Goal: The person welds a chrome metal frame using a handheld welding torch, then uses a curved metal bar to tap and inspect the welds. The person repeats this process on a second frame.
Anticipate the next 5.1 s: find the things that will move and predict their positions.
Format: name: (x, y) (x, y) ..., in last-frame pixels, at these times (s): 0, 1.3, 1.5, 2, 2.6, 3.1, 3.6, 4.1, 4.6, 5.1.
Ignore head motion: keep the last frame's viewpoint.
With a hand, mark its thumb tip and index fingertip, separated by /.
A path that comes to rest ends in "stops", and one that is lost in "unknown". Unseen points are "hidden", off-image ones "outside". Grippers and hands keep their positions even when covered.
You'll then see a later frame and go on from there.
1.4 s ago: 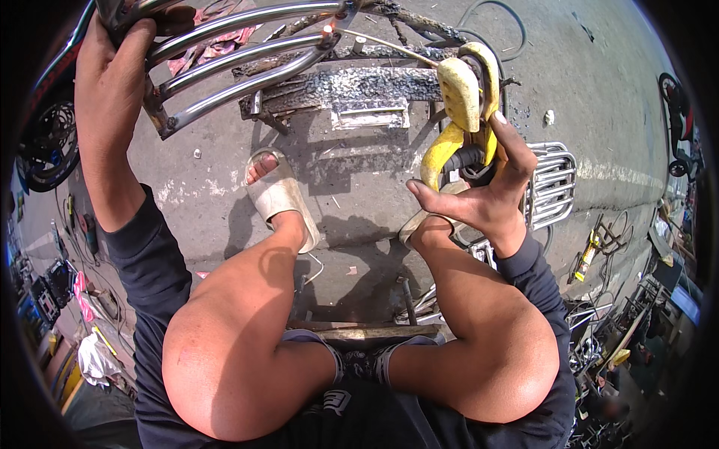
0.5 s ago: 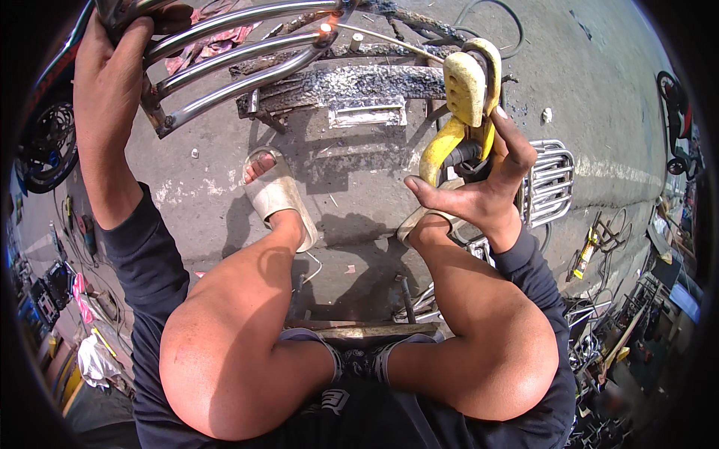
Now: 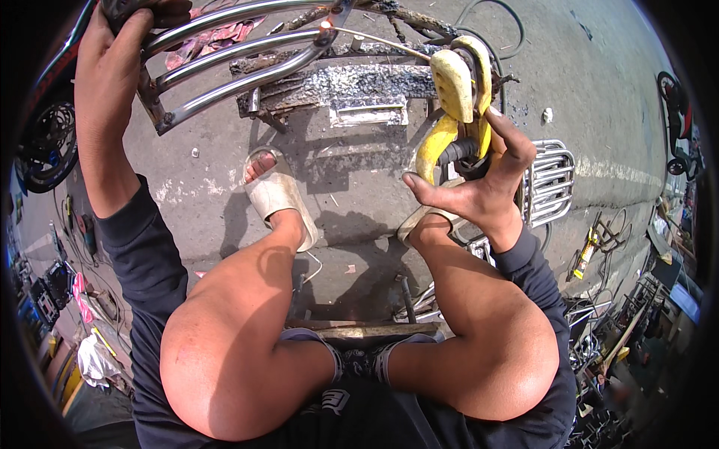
chrome tubular metal rack: (227, 51) (226, 51) (226, 52) (228, 52) (229, 52) (242, 39) (238, 55) (248, 48) (257, 48) (257, 47)
yellow welding electrode holder: (457, 111) (454, 108) (453, 107) (447, 107) (503, 122) (508, 142) (495, 137) (491, 132) (479, 120) (478, 114)
left hand: (139, 13)/outside (141, 10)/outside (141, 12)/outside (143, 11)/outside (139, 16)/outside (173, 86)/(153, 40) (183, 107)/(156, 64) (188, 86)/(168, 36) (198, 77)/(182, 31) (200, 77)/(174, 32)
right hand: (409, 179)/(496, 112) (406, 178)/(491, 108) (406, 175)/(491, 108) (401, 178)/(483, 106) (439, 183)/(531, 123) (436, 199)/(538, 152) (431, 196)/(532, 148) (431, 188)/(531, 146) (421, 193)/(514, 136) (418, 188)/(514, 126)

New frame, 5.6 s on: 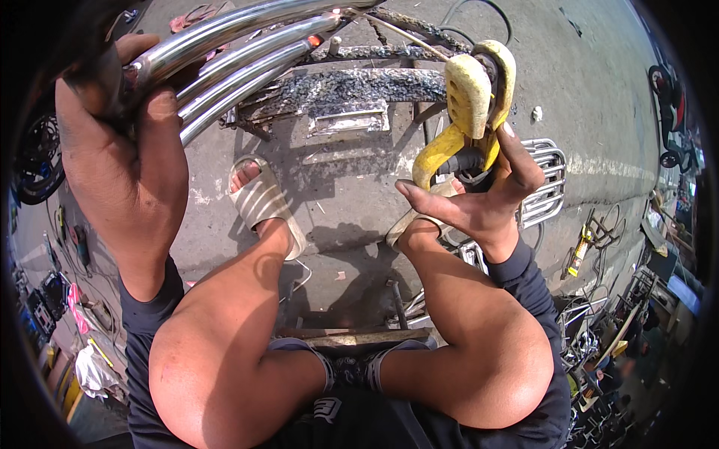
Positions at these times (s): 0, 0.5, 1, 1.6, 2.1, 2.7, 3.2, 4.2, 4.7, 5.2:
chrome tubular metal rack: (219, 56) (220, 53) (212, 57) (212, 56) (210, 57) (210, 53) (210, 54) (208, 47) stops
yellow welding electrode holder: (470, 118) (458, 113) (460, 111) (465, 117) (458, 114) (467, 116) (450, 111) (451, 102) (439, 100) (444, 98)
left hand: (159, 86)/(124, 29) (160, 89)/(123, 32) (148, 90)/(119, 40) (144, 92)/(120, 43) (149, 88)/(125, 39) (137, 82)/(123, 36) (135, 79)/(128, 34) (111, 60)/(125, 21) stops
right hand: (405, 184)/(512, 130) (400, 183)/(499, 122) (399, 182)/(501, 123) (401, 184)/(502, 124) (400, 183)/(495, 121) (400, 182)/(506, 125) (395, 180)/(494, 120) (392, 170)/(490, 105) (386, 167)/(483, 105) (385, 162)/(486, 104)

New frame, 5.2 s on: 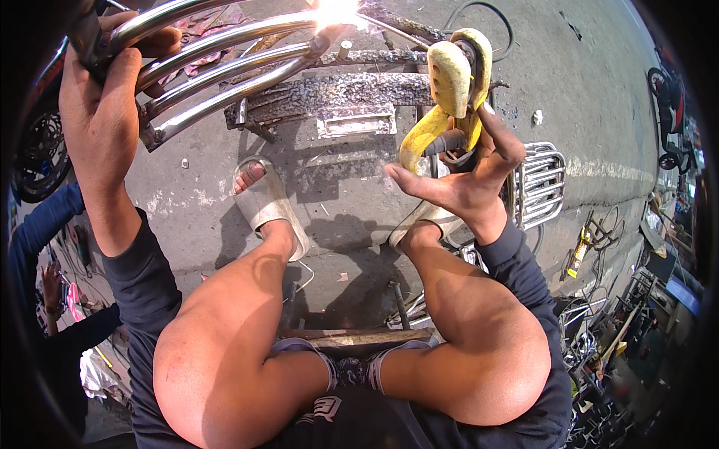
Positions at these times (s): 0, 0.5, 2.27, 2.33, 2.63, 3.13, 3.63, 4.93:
chrome tubular metal rack: (219, 47) (216, 46) (219, 46) (219, 46) (219, 46) (218, 45) (231, 70) (236, 58)
yellow welding electrode holder: (452, 104) (447, 104) (440, 101) (440, 101) (460, 107) (512, 136) (499, 144) (489, 126)
left hand: (120, 55)/(135, 16) (122, 48)/(124, 7) (119, 52)/(132, 15) (118, 52)/(133, 15) (122, 52)/(135, 16) (143, 100)/(132, 57) (175, 144)/(114, 107) (167, 128)/(126, 85)
right hand: (393, 165)/(492, 110) (392, 166)/(488, 108) (388, 164)/(480, 107) (387, 165)/(479, 107) (391, 167)/(490, 112) (427, 190)/(536, 148) (425, 191)/(533, 154) (413, 176)/(526, 137)

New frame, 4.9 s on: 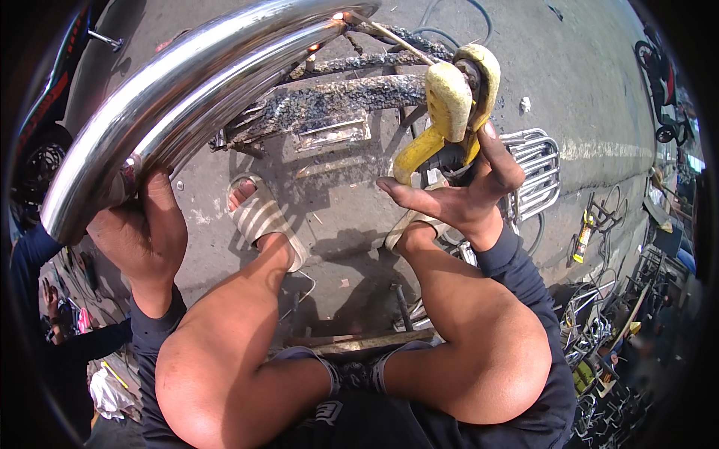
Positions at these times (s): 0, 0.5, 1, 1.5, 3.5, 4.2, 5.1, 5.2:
chrome tubular metal rack: (202, 90) (196, 80) (192, 78) (192, 70) (202, 74) stops
yellow welding electrode holder: (453, 121) (432, 115) (427, 111) (431, 105) (477, 139) (435, 107) (424, 98) (441, 108)
left hand: (149, 162)/(107, 128) (133, 158)/(106, 124) (136, 148)/(109, 111) (137, 140)/(111, 102) (114, 105)/(116, 64) (112, 113)/(112, 74) stops
right hand: (386, 181)/(489, 128) (379, 174)/(473, 125) (379, 170)/(469, 118) (377, 168)/(473, 112) (393, 190)/(511, 148) (385, 175)/(481, 114) (379, 170)/(470, 108) (380, 169)/(478, 112)

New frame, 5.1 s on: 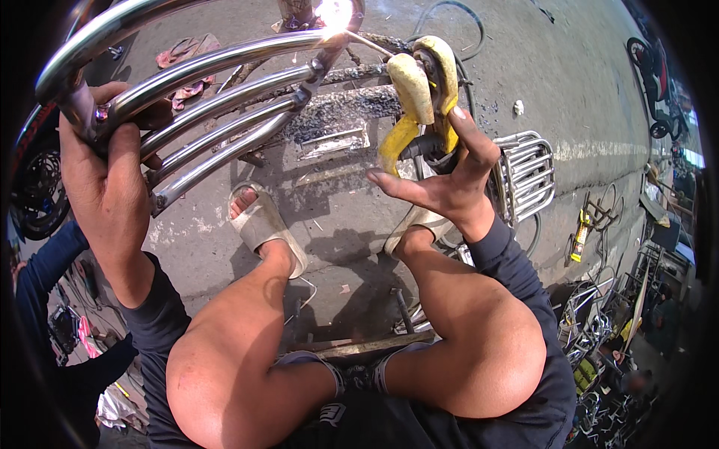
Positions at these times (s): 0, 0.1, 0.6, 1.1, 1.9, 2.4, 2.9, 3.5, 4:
chrome tubular metal rack: (213, 84) (214, 84) (213, 83) (212, 83) (213, 79) (211, 79) (212, 78) (232, 112) (243, 114)
yellow welding electrode holder: (420, 108) (435, 116) (423, 112) (418, 109) (421, 107) (412, 104) (411, 103) (459, 126) (409, 99)
left hand: (123, 121)/(122, 85) (122, 120)/(122, 83) (121, 117)/(123, 79) (121, 116)/(124, 79) (118, 110)/(124, 73) (118, 107)/(124, 72) (118, 107)/(123, 72) (148, 124)/(157, 104) (164, 126)/(172, 107)
right hand: (378, 176)/(463, 116) (380, 175)/(470, 119) (380, 175)/(462, 117) (378, 176)/(457, 117) (378, 171)/(460, 113) (375, 169)/(453, 108) (373, 175)/(449, 109) (390, 186)/(491, 130) (369, 172)/(447, 103)

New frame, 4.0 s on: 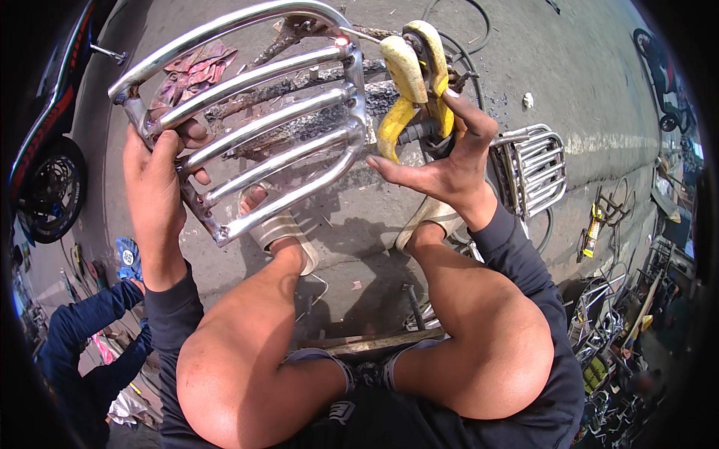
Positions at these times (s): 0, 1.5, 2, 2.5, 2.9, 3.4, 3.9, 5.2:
chrome tubular metal rack: (247, 114) (251, 119) (251, 118) (250, 117) (250, 115) (251, 114) (250, 114) (221, 90)
yellow welding electrode holder: (412, 93) (427, 105) (413, 104) (414, 103) (425, 103) (412, 103) (413, 102) (486, 139)
left hand: (168, 129)/(176, 110) (173, 124)/(183, 106) (174, 124)/(182, 106) (173, 125)/(180, 106) (171, 126)/(176, 104) (173, 123)/(179, 105) (172, 124)/(179, 105) (148, 98)/(152, 84)
right hand: (375, 169)/(451, 96) (384, 179)/(458, 104) (383, 174)/(451, 108) (385, 171)/(459, 106) (385, 177)/(455, 106) (381, 173)/(446, 105) (381, 170)/(445, 102) (492, 125)/(480, 130)

